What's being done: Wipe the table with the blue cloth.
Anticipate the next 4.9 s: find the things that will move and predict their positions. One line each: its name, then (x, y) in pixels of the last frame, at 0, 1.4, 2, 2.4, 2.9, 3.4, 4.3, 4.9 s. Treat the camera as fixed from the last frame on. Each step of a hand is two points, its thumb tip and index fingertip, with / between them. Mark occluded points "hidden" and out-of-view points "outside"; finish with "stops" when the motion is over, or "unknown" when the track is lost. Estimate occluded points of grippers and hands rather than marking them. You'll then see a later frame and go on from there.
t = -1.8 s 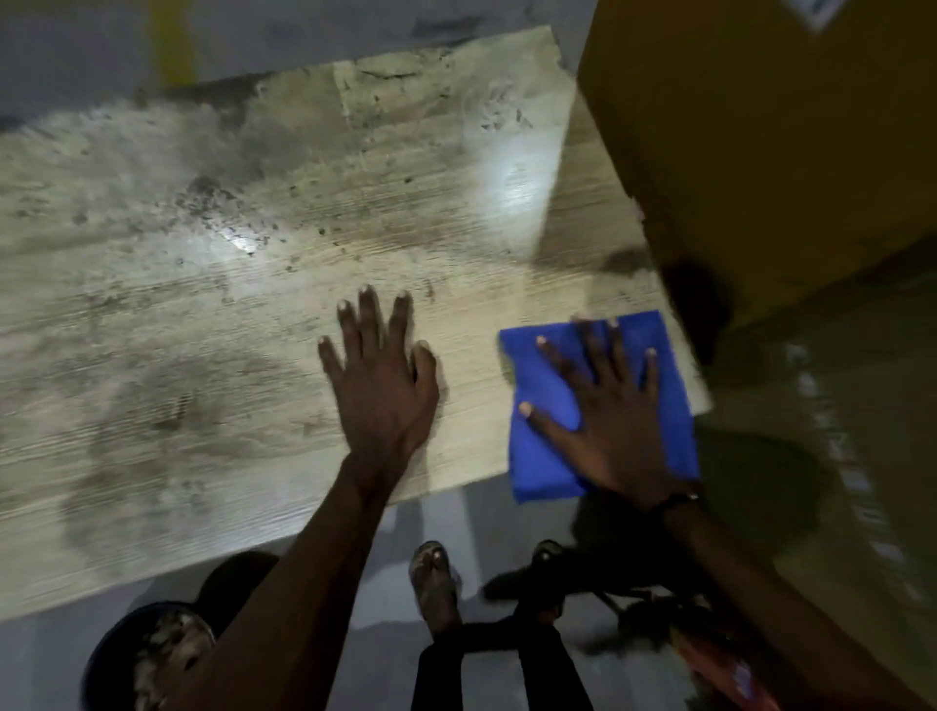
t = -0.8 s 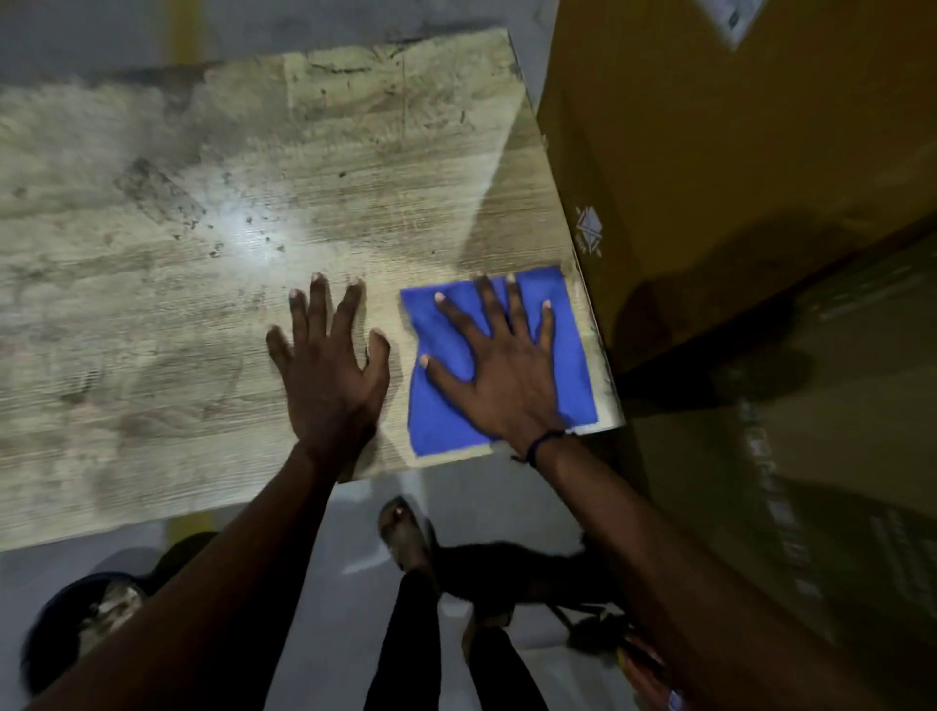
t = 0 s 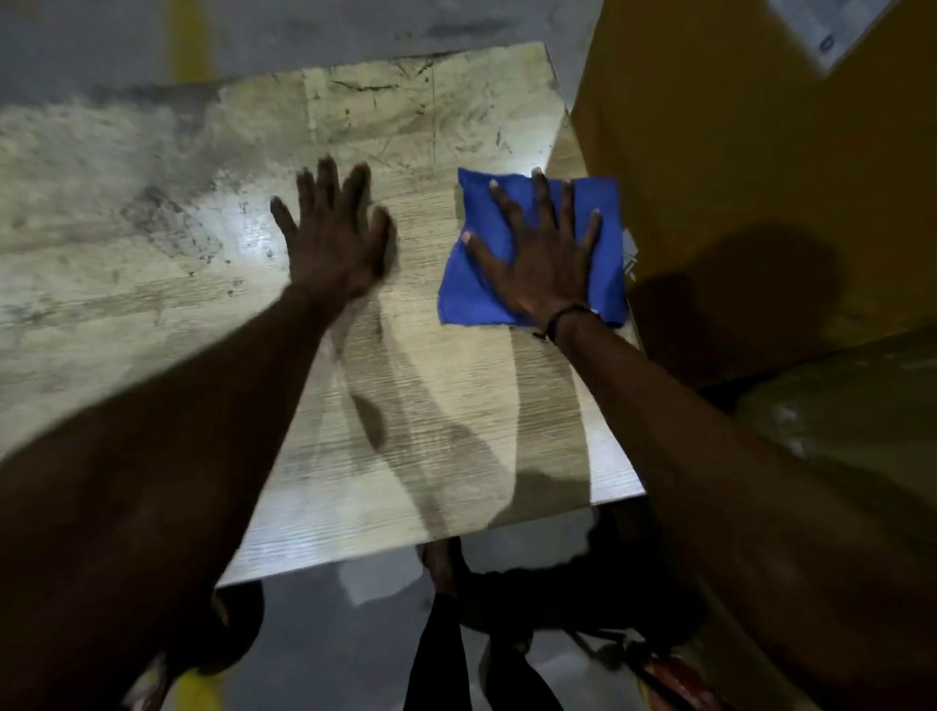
blue cloth: (534, 249) (486, 129) (440, 105) (510, 84) (519, 127) (541, 193) (364, 456) (549, 391)
left hand: (376, 211)/(351, 172) (363, 170)/(337, 128) (363, 171)/(335, 133) (362, 168)/(335, 126) (364, 170)/(337, 127) (364, 170)/(337, 127) (221, 324)/(216, 281) (111, 320)/(107, 278)
right hand: (470, 241)/(500, 189) (419, 118)/(456, 69) (371, 90)/(404, 49) (450, 63)/(483, 27) (459, 106)/(494, 66) (478, 181)/(508, 128) (287, 440)/(332, 372) (494, 354)/(558, 322)

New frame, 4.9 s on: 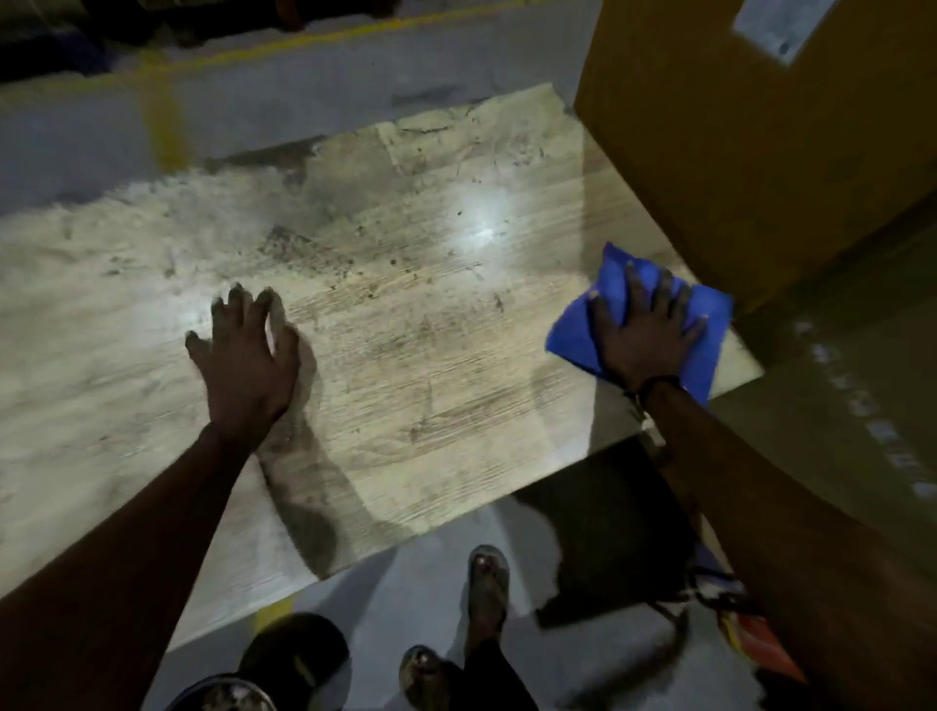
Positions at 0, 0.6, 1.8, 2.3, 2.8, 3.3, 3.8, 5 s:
blue cloth: (644, 323) (436, 264) (433, 156) (330, 222) (230, 375) (322, 488) (194, 362) outside
left hand: (287, 328)/(266, 300) (197, 282)/(168, 261) (190, 282)/(158, 252) (156, 287)/(126, 248) (57, 394)/(49, 359) outside outside outside
right hand: (598, 301)/(634, 272) (380, 267)/(393, 223) (381, 139)/(415, 121) (269, 220)/(290, 183) (164, 376)/(187, 325) (268, 469)/(316, 420) (130, 355)/(169, 307) outside

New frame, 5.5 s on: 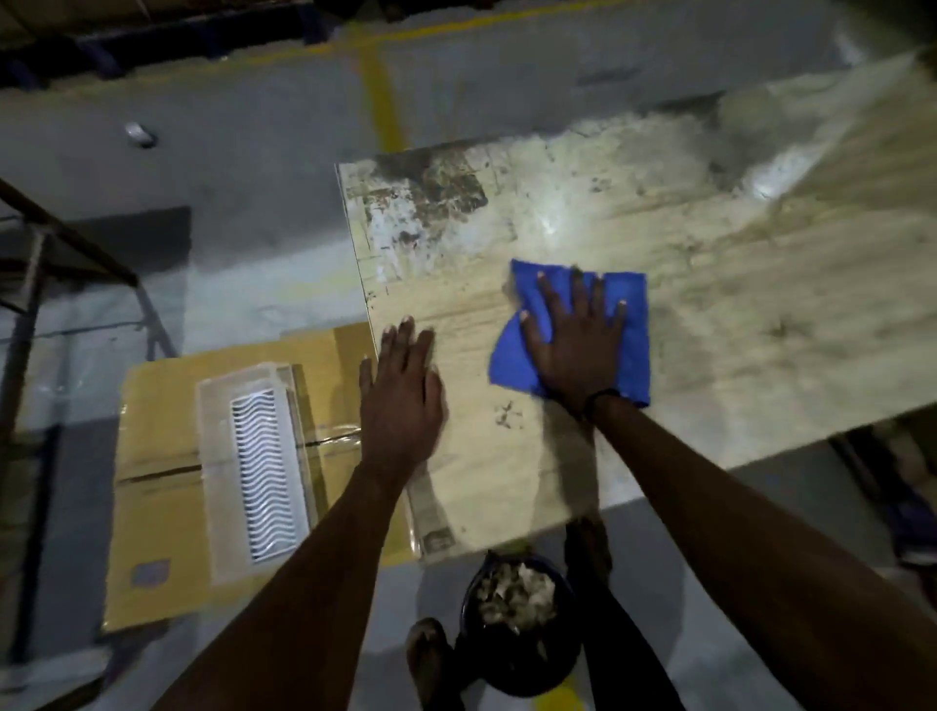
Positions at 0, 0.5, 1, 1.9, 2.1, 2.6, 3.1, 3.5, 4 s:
blue cloth: (574, 333) (503, 463) (477, 303) (411, 191) (438, 220) (515, 297) (616, 392) (663, 414) (667, 417)
left hand: (429, 370)/(424, 330) (364, 420)/(361, 386) (397, 321)/(387, 295) (430, 309)/(389, 271) (430, 310)/(387, 274) (423, 311)/(388, 287) (518, 407)/(470, 371) (551, 439)/(503, 402) (522, 405)/(493, 357)
right hand: (527, 317)/(546, 279) (432, 454)/(470, 392) (413, 306)/(435, 251) (360, 208)/(355, 166) (392, 242)/(381, 198) (468, 315)/(460, 267) (565, 408)/(556, 353) (610, 425)/(604, 369) (611, 425)/(611, 369)

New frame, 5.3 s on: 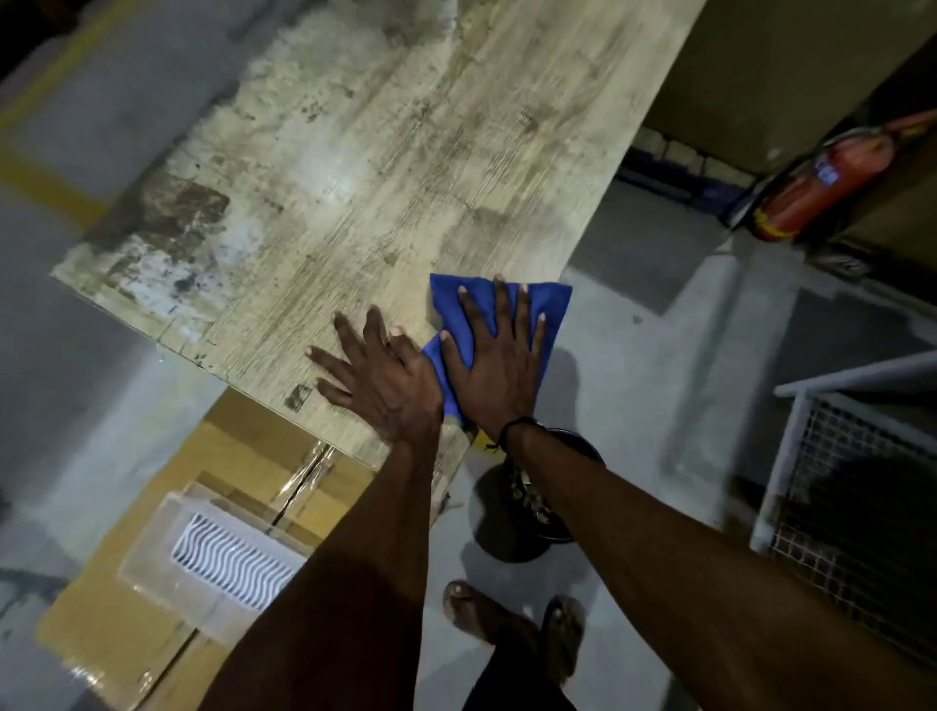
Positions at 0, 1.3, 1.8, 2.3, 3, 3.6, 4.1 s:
blue cloth: (495, 349) (484, 338) (516, 284) (514, 291) (587, 176) (596, 147) (592, 158)
left hand: (396, 337)/(376, 316) (489, 247)/(494, 214) (503, 220)/(506, 187) (506, 217)/(508, 187) (548, 154)/(553, 115) (555, 146)/(559, 110) (555, 150)/(562, 108)
right hand: (446, 335)/(473, 287) (468, 313)/(528, 287) (506, 263)/(566, 242) (505, 262)/(564, 250) (573, 143)/(624, 131) (589, 118)/(632, 110) (584, 131)/(624, 127)

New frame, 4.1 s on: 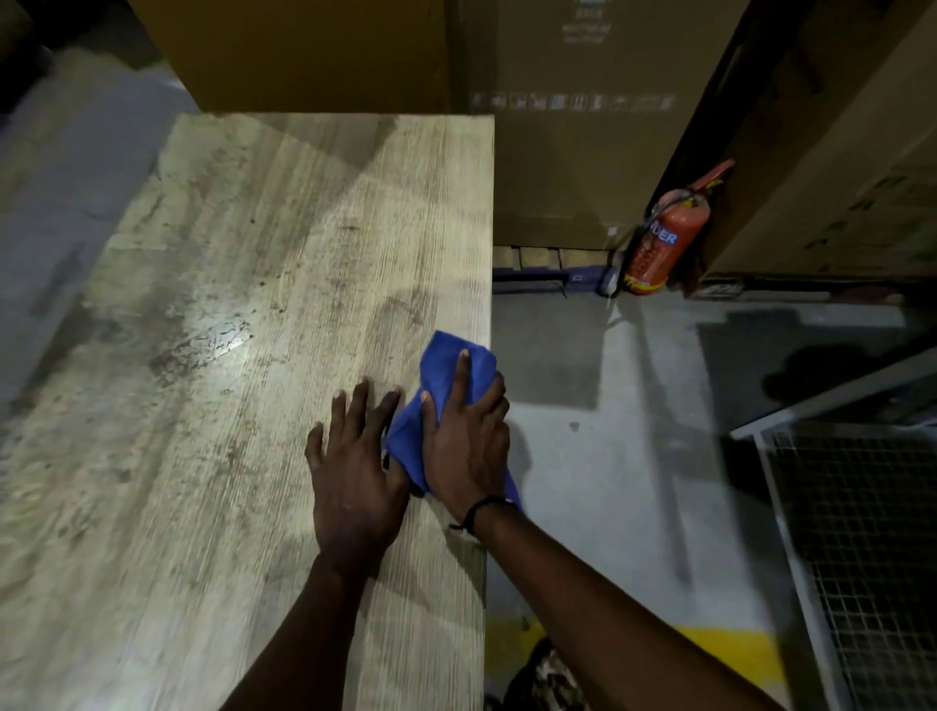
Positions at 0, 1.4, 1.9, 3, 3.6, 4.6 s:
blue cloth: (451, 416) (456, 260) (457, 273) (457, 155) (464, 139) (317, 134)
left hand: (405, 445)/(391, 389) (411, 286)/(400, 250) (412, 291)/(401, 251) (408, 165)/(389, 143) (404, 161)/(384, 141) (357, 173)/(311, 174)
right hand: (429, 397)/(470, 365) (440, 243)/(477, 210) (440, 258)/(479, 231) (434, 144)/(468, 118) (427, 123)/(439, 113) (289, 135)/(275, 121)

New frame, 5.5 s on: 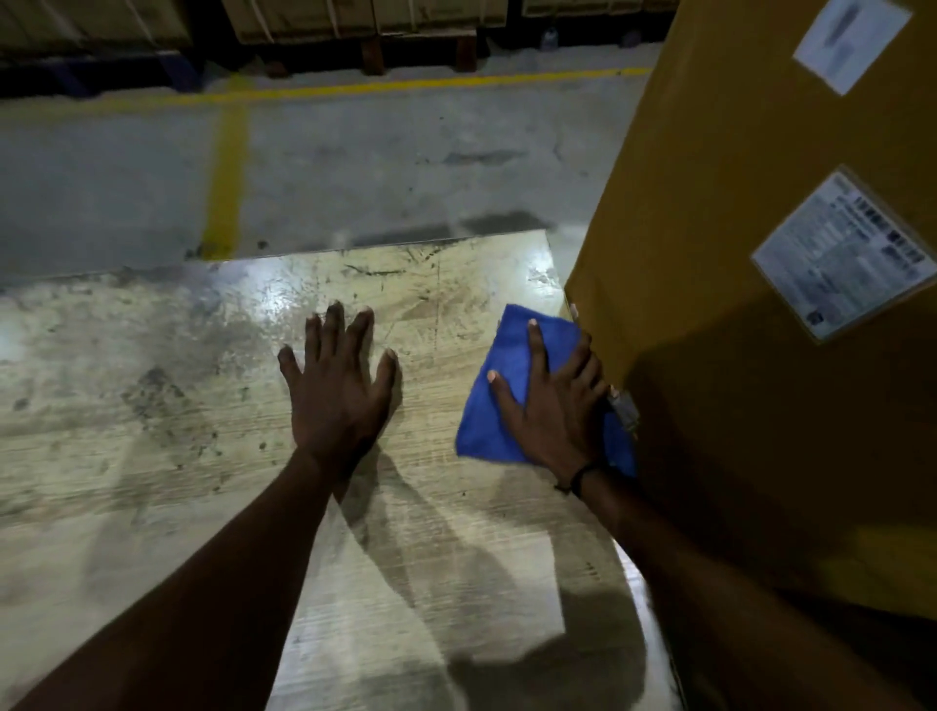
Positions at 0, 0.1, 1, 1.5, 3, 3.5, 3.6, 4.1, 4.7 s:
blue cloth: (537, 390) (530, 346) (509, 270) (300, 297) (41, 312) outside outside outside outside
left hand: (386, 353)/(361, 312) (385, 353)/(361, 312) (387, 353)/(360, 307) (157, 351)/(147, 309) outside outside outside outside outside
right hand: (498, 372)/(542, 327) (489, 325)/(535, 286) (454, 248)/(483, 236) (228, 286)/(259, 256) outside/(35, 283) outside outside outside outside

